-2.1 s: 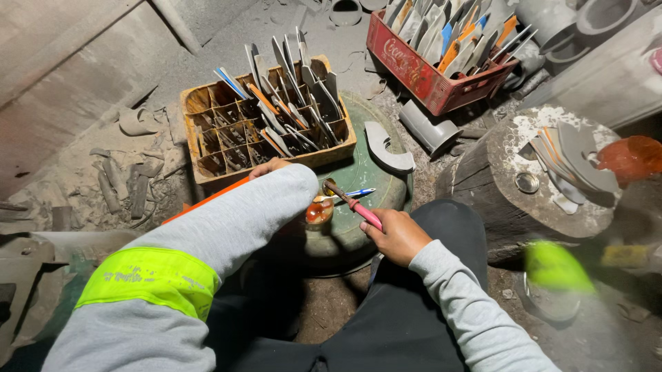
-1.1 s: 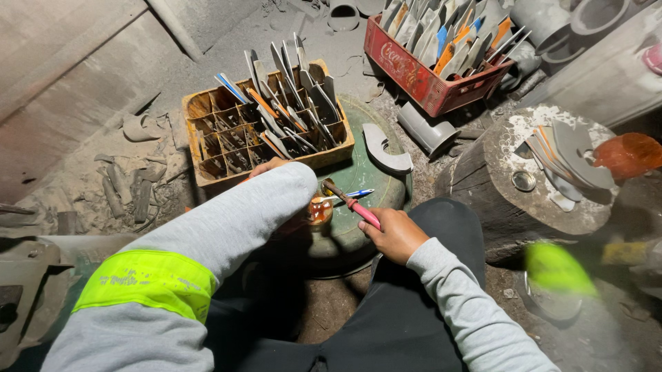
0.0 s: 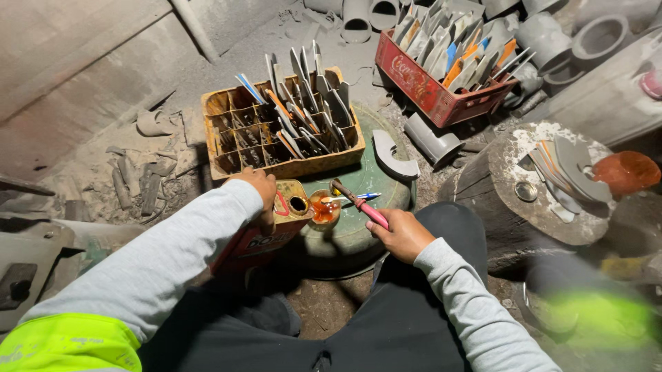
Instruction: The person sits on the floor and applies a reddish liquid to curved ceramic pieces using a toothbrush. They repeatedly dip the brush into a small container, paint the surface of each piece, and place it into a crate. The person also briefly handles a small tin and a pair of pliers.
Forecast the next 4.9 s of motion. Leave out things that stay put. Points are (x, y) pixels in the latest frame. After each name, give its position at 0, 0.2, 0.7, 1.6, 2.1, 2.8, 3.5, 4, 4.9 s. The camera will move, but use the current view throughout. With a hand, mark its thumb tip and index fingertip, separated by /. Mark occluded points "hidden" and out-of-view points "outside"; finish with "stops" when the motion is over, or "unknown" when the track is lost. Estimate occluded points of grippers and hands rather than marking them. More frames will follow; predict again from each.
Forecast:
red and gold rectangular tin: (269, 227) (268, 228) (269, 225) (254, 216) (256, 256) (276, 256) (258, 265) (258, 255) hidden
pink-handled pliers: (362, 206) (355, 209) (336, 206) (344, 212) (335, 211) (328, 247) (312, 253) (321, 254) outside
small yellowish spout plug: (335, 188) (329, 193) (315, 187) (328, 197) (312, 194) (292, 245) (277, 255) (274, 250) hidden
left hand: (270, 232)/(267, 182) (272, 236)/(267, 184) (274, 233)/(267, 179) (246, 237)/(230, 163) (249, 300)/(228, 225) (272, 300)/(249, 230) (257, 309)/(230, 237) (259, 302)/(232, 231) unknown
right hand: (369, 224)/(373, 220) (357, 224)/(362, 229) (338, 221)/(337, 227) (346, 227)/(347, 235) (341, 228)/(344, 241) (354, 263)/(359, 256) (336, 269)/(347, 256) (345, 285)/(340, 271) outside

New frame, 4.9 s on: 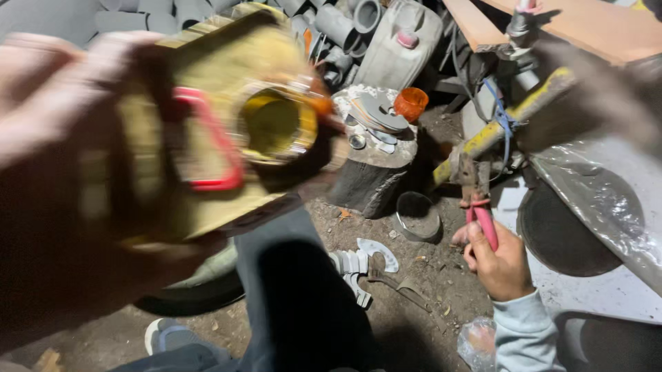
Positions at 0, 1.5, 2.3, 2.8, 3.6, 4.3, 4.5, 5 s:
pink-handled pliers: (478, 207) (391, 174) (406, 222) (378, 238) (370, 232) (366, 139) (384, 148) (384, 148)
round metal screw cap: (357, 142) (357, 142) (363, 207) (370, 211) (370, 211) (370, 211) (370, 211) hidden
right hand: (475, 229)/(463, 219) (392, 178)/(401, 169) (407, 225)/(405, 226) (372, 242)/(388, 227) (366, 239)/(378, 223) (361, 149)/(359, 130) (310, 138)/(304, 127) (256, 192)/(247, 182)

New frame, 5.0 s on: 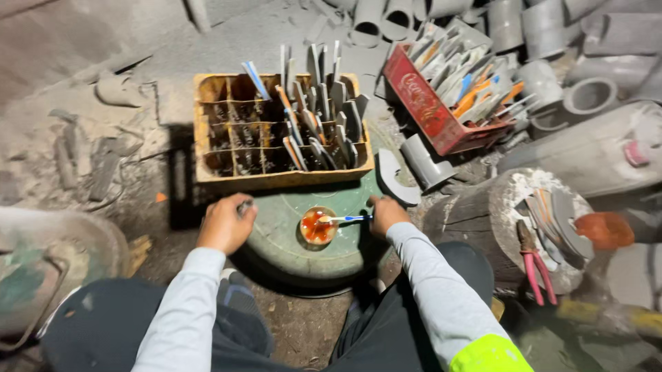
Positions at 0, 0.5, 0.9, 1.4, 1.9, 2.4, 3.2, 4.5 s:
blue and white toothbrush: (346, 219) (346, 219) (346, 219) (346, 219) (346, 219) (346, 219) (339, 209) (327, 226)
stack of curved grey pieces: (393, 182) (377, 173) (379, 174) (333, 210) (261, 216) (262, 220) (267, 236) (236, 266)
left hand: (258, 208)/(252, 199) (268, 233)/(262, 220) (291, 242)/(290, 230) (287, 239)/(289, 234) (218, 214)/(217, 213) (258, 224)/(250, 221) (272, 236)/(253, 224) (226, 215)/(248, 222)
right hand: (377, 216)/(374, 201) (378, 202)/(388, 183) (373, 201)/(392, 187) (333, 244)/(350, 225) (262, 246)/(280, 229) (270, 249)/(282, 236) (361, 215)/(351, 207) (354, 237)/(343, 222)

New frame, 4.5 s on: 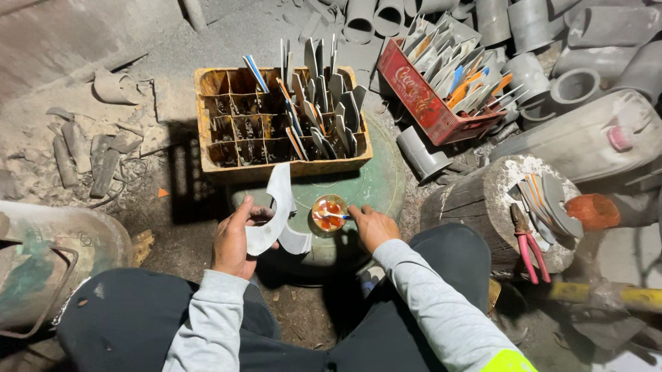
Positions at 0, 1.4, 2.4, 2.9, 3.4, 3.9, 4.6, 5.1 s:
blue and white toothbrush: (339, 215) (366, 236) (399, 238) (388, 229) (381, 228) (389, 218) (396, 222) (412, 261)
curved grey piece: (277, 215) (298, 224) (331, 246) (331, 247) (331, 250) (329, 240) (332, 246) (316, 216)
left hand: (246, 200)/(266, 209) (270, 217)/(283, 218) (296, 240)/(303, 242) (296, 241)/(304, 244) (299, 241)/(303, 246) (294, 238)/(299, 229) (299, 242)/(306, 244) (306, 252)/(312, 217)
right hand: (366, 226)/(354, 211) (394, 244)/(391, 234) (407, 240)/(400, 230) (398, 235)/(389, 222) (392, 233)/(387, 220) (405, 228)/(400, 216) (410, 227)/(401, 214) (347, 269)/(337, 273)

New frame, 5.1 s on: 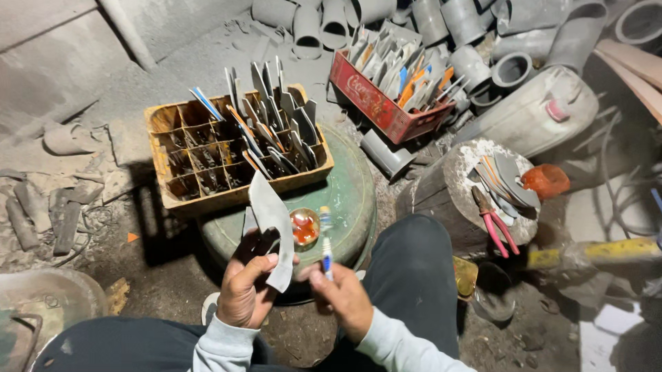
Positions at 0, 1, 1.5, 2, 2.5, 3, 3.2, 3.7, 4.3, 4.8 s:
blue and white toothbrush: (327, 246) (317, 211) (316, 223) (327, 231) (333, 249) (335, 195) (313, 214) (330, 202) (330, 204) (334, 189)
curved grey piece: (277, 225) (245, 237) (259, 235) (259, 231) (259, 229) (283, 231) (285, 233) (280, 228) (277, 224) (281, 229)
left hand: (271, 262)/(275, 228) (235, 243)/(256, 231) (252, 244)/(262, 229) (253, 240)/(262, 226) (249, 236)/(264, 224) (270, 240)/(294, 228) (273, 242)/(297, 230) (268, 240)/(291, 226) (264, 238)/(285, 222) (268, 242)/(292, 229)
right hand: (316, 272)/(309, 278) (338, 217)/(336, 202) (335, 228)/(328, 217) (351, 238)/(346, 228) (357, 243)/(351, 234) (344, 217)/(345, 210) (336, 227)/(336, 218) (341, 226)/(341, 217) (346, 223)/(346, 213) (345, 211)/(344, 201)

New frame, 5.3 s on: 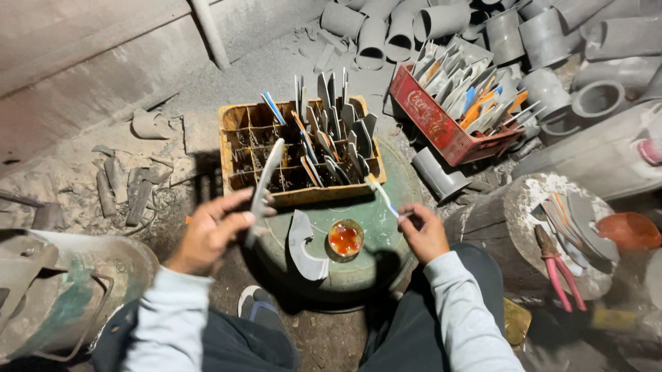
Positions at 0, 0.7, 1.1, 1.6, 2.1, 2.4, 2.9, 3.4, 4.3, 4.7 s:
blue and white toothbrush: (386, 200) (375, 209) (374, 205) (373, 203) (376, 200) (364, 229) (353, 235) (363, 232) (362, 237) (353, 240)
stack of curved grey pieces: (300, 251) (300, 251) (300, 251) (300, 251) (300, 251) (300, 251) (295, 247) (298, 250) (296, 230) (296, 230)
curved grey piece: (264, 190) (261, 124) (283, 137) (274, 136) (265, 134) (258, 134) stops
left hand: (253, 217)/(264, 195) (251, 117)/(254, 114) (277, 130)/(282, 124) (273, 134)/(277, 128) (271, 138)/(265, 140) (297, 215)/(285, 205) (295, 256)/(273, 242) (295, 252)/(277, 246) (293, 242)/(310, 240) (296, 240)/(313, 242)
right hand: (399, 216)/(397, 212) (395, 222)/(394, 218) (393, 219)/(390, 214) (392, 217)/(390, 212) (394, 216)/(391, 210) (384, 238)/(381, 230) (369, 244)/(369, 235) (377, 242)/(378, 235) (380, 257)/(379, 248) (371, 257)/(370, 250)

